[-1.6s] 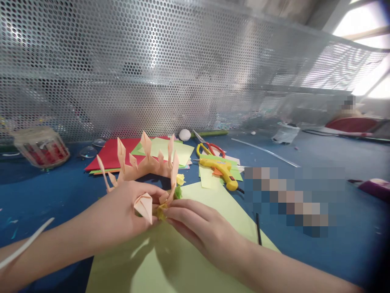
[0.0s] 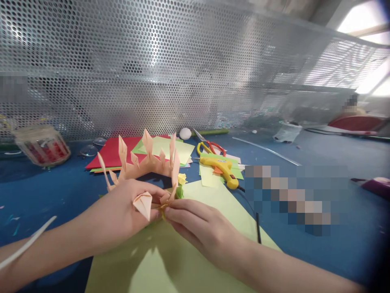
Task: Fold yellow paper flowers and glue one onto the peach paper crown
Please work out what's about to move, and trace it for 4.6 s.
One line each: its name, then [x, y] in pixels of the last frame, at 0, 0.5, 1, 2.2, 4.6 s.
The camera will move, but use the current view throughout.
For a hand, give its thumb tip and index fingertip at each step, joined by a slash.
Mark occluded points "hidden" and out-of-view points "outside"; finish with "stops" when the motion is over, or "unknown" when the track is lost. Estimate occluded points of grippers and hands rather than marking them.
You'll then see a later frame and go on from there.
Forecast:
peach paper crown: [143, 177] [142, 178] [143, 178] [143, 180] [148, 184]
yellow paper flower: [163, 210] [164, 212] [165, 214] [165, 211] [171, 220]
left hand: [164, 209]/[171, 207] [166, 211]/[170, 208] [163, 211]/[171, 209] [168, 211]/[172, 214] [148, 225]/[157, 228]
right hand: [174, 221]/[163, 218] [169, 224]/[161, 217] [169, 222]/[159, 216] [175, 220]/[162, 217] [182, 229]/[170, 229]

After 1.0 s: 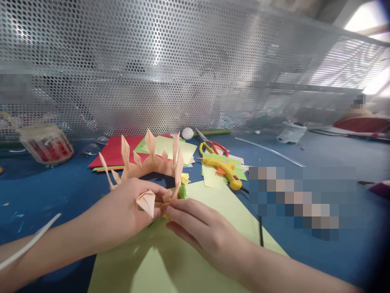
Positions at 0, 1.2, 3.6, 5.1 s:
yellow paper flower: [166, 213] [167, 211] [172, 219] [170, 221]
left hand: [166, 210]/[174, 209] [171, 211]/[175, 214] [151, 225]/[160, 228] [174, 200]/[177, 220]
right hand: [173, 223]/[162, 216] [178, 220]/[165, 217] [186, 230]/[173, 229] [177, 228]/[166, 226]

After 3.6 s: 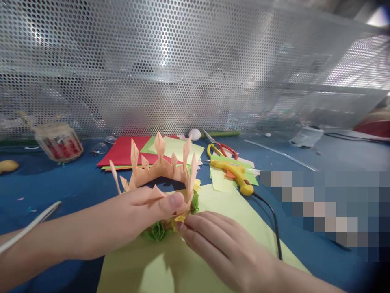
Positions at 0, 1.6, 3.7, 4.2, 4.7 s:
peach paper crown: [156, 184] [155, 185] [154, 192] stops
yellow hot glue gun: [235, 173] [235, 173] [235, 160] [227, 154] [232, 159]
left hand: [159, 228]/[167, 231] [184, 204]/[186, 224] unknown
right hand: [197, 238]/[181, 234] [186, 234]/[174, 231] [237, 173]/[239, 165] [229, 169]/[230, 161] [210, 195]/[211, 176]

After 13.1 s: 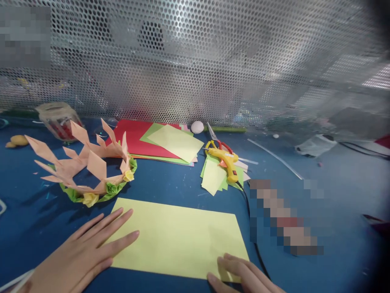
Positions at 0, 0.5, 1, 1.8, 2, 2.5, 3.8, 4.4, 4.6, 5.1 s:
large yellow paper sheet: [177, 238] [178, 238] [175, 249] [172, 223] [174, 228] [171, 227] [169, 227] [166, 227] [167, 229] [168, 230]
left hand: [113, 253]/[136, 234] [108, 257]/[140, 253] [110, 227]/[117, 220] [165, 232]/[174, 206] [165, 235]/[176, 210] [161, 235]/[175, 209] [162, 235]/[170, 204] [141, 221]/[151, 199] [130, 217]/[142, 200] [147, 212]/[158, 202]

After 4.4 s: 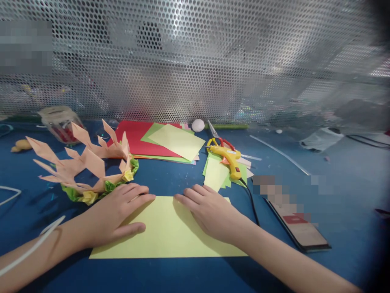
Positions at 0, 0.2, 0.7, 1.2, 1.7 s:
left hand: [144, 221]/[153, 199] [132, 217]/[144, 199] [149, 212]/[161, 202] [149, 213]/[159, 202] [126, 212]/[139, 200]
right hand: [191, 206]/[176, 198] [195, 210]/[177, 203] [170, 208]/[163, 199] [187, 203]/[175, 198] [210, 205]/[197, 202]

